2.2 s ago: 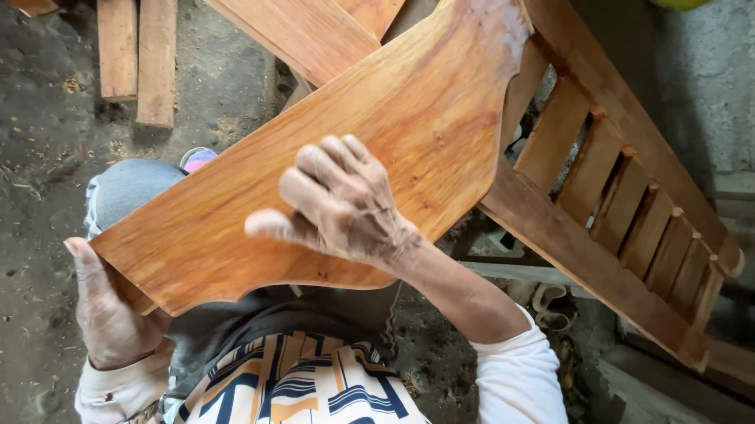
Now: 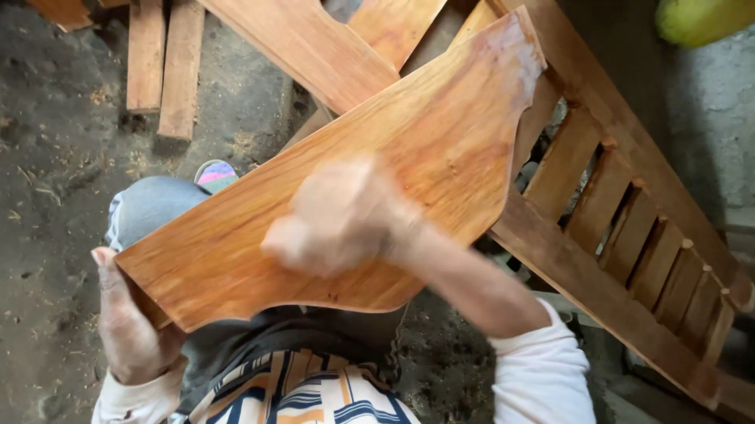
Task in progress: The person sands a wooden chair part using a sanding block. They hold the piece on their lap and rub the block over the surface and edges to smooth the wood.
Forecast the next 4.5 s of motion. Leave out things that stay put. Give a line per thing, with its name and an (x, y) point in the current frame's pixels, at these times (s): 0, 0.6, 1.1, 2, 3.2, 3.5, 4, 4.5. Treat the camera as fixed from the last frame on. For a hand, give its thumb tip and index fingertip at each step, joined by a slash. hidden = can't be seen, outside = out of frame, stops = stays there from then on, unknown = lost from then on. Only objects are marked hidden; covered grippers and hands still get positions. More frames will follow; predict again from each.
left hand: (98, 256)/(155, 231) (94, 256)/(150, 226) (97, 257)/(149, 226) (94, 260)/(142, 232) (93, 262)/(142, 234) (96, 264)/(140, 230) (95, 263)/(144, 224) (96, 262)/(140, 224)
right hand: (279, 219)/(321, 222) (336, 199)/(351, 215) (456, 107)/(469, 136) (295, 262)/(343, 267) (423, 160)/(431, 184) (367, 236)/(395, 253) (334, 269)/(348, 277) (380, 230)/(405, 244)

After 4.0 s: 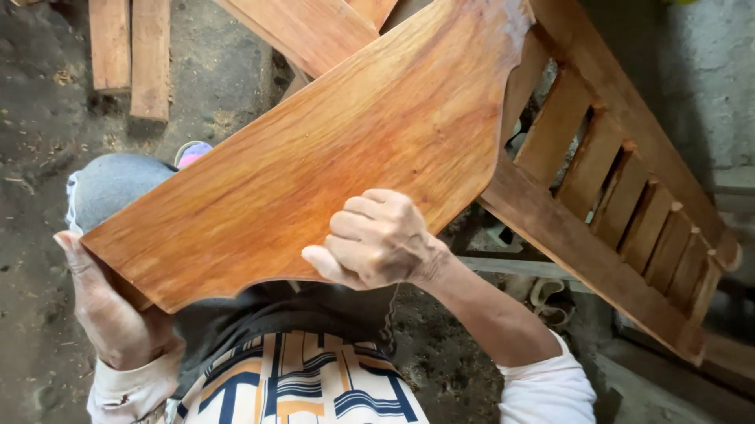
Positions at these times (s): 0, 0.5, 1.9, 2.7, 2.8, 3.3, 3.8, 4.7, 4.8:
curved wooden chair panel: (334, 158) (339, 158) (337, 154) (337, 158) (337, 158) (332, 158) (328, 169) (306, 175) (312, 174)
left hand: (61, 243)/(115, 203) (62, 241)/(111, 203) (64, 237)/(126, 199) (78, 232)/(137, 235) (79, 232)/(136, 235) (71, 228)/(143, 227) (101, 225)/(158, 239) (82, 228)/(149, 252) (87, 228)/(148, 254)
right hand: (319, 240)/(334, 248) (365, 198)/(392, 214) (316, 263)/(361, 268) (309, 245)/(352, 264) (367, 209)/(401, 233) (149, 291)/(218, 294) (252, 220)/(292, 227) (128, 288)/(192, 274) (80, 332)/(174, 302)

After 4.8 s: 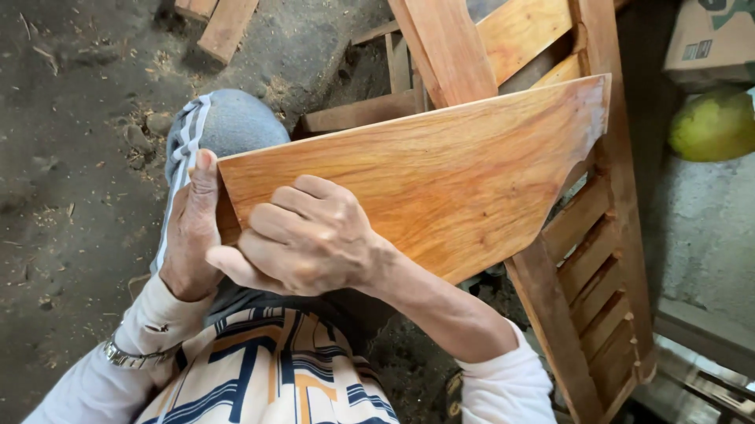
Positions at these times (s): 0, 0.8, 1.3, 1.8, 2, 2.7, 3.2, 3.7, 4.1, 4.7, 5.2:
left hand: (207, 152)/(236, 196) (209, 172)/(194, 162) (207, 143)/(251, 181) (205, 147)/(253, 190) (199, 158)/(237, 189) (209, 157)/(252, 192) (212, 159)/(253, 197) (215, 156)/(259, 186) (197, 151)/(256, 176) (213, 155)/(264, 184) (203, 155)/(249, 180)
right hand: (216, 255)/(282, 255) (184, 246)/(219, 257) (338, 190)/(378, 215) (335, 218)/(360, 237) (374, 222)/(407, 251) (357, 221)/(361, 222) (261, 224)/(264, 211) (308, 207)/(293, 195) (327, 176)/(329, 185) (199, 148)/(206, 158) (488, 117)/(475, 111)

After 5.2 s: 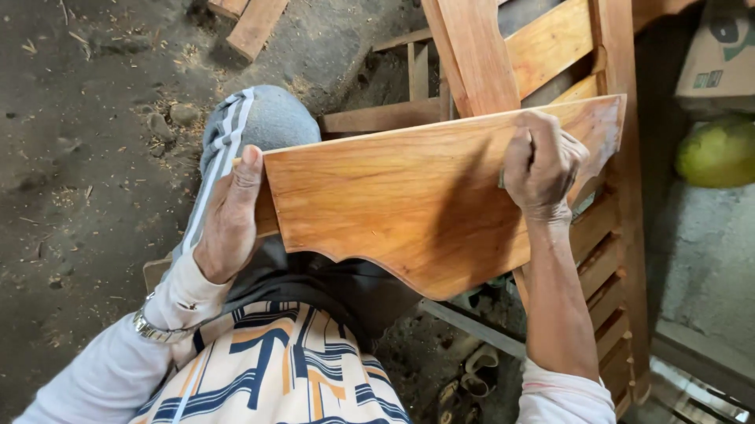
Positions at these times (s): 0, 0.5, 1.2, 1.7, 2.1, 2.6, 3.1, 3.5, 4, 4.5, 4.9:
curved wooden chair panel: (440, 193) (445, 193) (443, 194) (436, 189) (444, 192) (440, 191) (450, 190) (441, 187) (452, 203) (450, 200) (457, 198)
left hand: (249, 149)/(286, 177) (253, 150)/(291, 178) (254, 150)/(283, 173) (241, 148)/(280, 174) (259, 151)/(295, 186) (252, 149)/(268, 193) (251, 155)/(300, 158) (251, 151)/(269, 191) (228, 156)/(313, 161) (239, 173)/(235, 155) (245, 198)/(225, 158)
right hand: (516, 132)/(503, 126) (287, 240)/(263, 226) (312, 213)/(303, 213) (565, 144)/(554, 155) (330, 238)/(312, 233) (565, 132)/(551, 127) (247, 180)/(241, 178) (563, 87)/(545, 82) (220, 156)/(228, 163) (513, 82)/(501, 79) (169, 154)/(167, 160)

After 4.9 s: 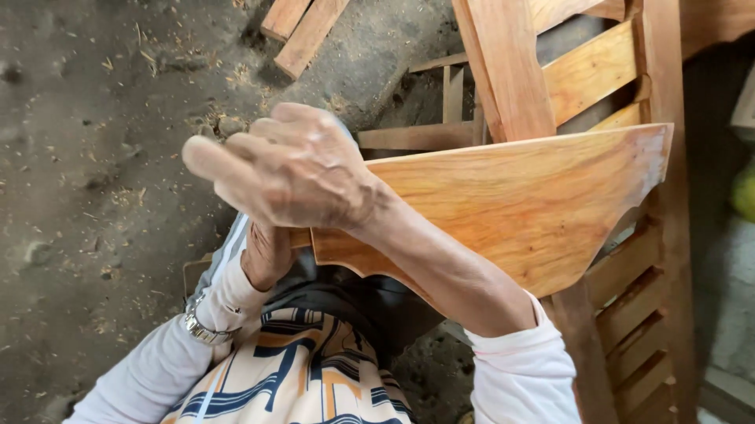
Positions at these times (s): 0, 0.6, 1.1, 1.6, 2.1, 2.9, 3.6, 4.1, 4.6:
curved wooden chair panel: (484, 216) (476, 219) (474, 221) (477, 217) (468, 214) (470, 209) (476, 220) (479, 218) (482, 224)
left hand: (278, 202)/(263, 164) (287, 194)/(274, 161) (276, 177)/(273, 155) (280, 192)/(277, 165) (270, 172)/(263, 154) (259, 161)/(296, 146) (274, 160)/(275, 150) (273, 169)/(277, 162) (282, 194)/(276, 168)
right hand: (218, 156)/(216, 162) (506, 93)/(489, 91) (444, 111)/(431, 118) (403, 129)/(401, 137) (580, 138)/(569, 145) (361, 237)/(397, 250) (325, 258)/(303, 226) (331, 244)/(313, 235) (593, 223)/(599, 212)

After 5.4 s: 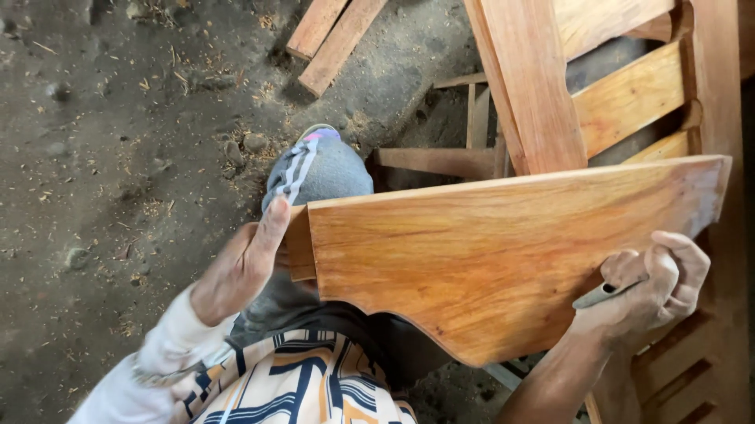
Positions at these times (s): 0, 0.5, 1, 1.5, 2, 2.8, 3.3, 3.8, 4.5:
curved wooden chair panel: (507, 253) (509, 252) (510, 254) (533, 259) (521, 259) (529, 258) (534, 270) (532, 269) (514, 259)
folded gray sandpaper: (602, 293) (601, 293) (601, 298) (606, 298) (611, 305) (649, 329) (669, 343) (668, 345) (612, 322)
left hand: (284, 203)/(310, 179) (453, 398)/(470, 317) (272, 206)/(224, 125) (403, 257)/(403, 190) (413, 250)/(412, 184) (547, 256)/(590, 205) (658, 222)/(693, 188) (651, 232)/(692, 195) (417, 233)/(430, 172)
right hand: (654, 256)/(656, 247) (659, 257)/(657, 249) (661, 263)/(657, 251) (664, 264)/(658, 255) (676, 278)/(674, 267) (714, 305)/(718, 293) (719, 301)/(739, 301) (719, 302)/(733, 306) (693, 302)/(682, 299)

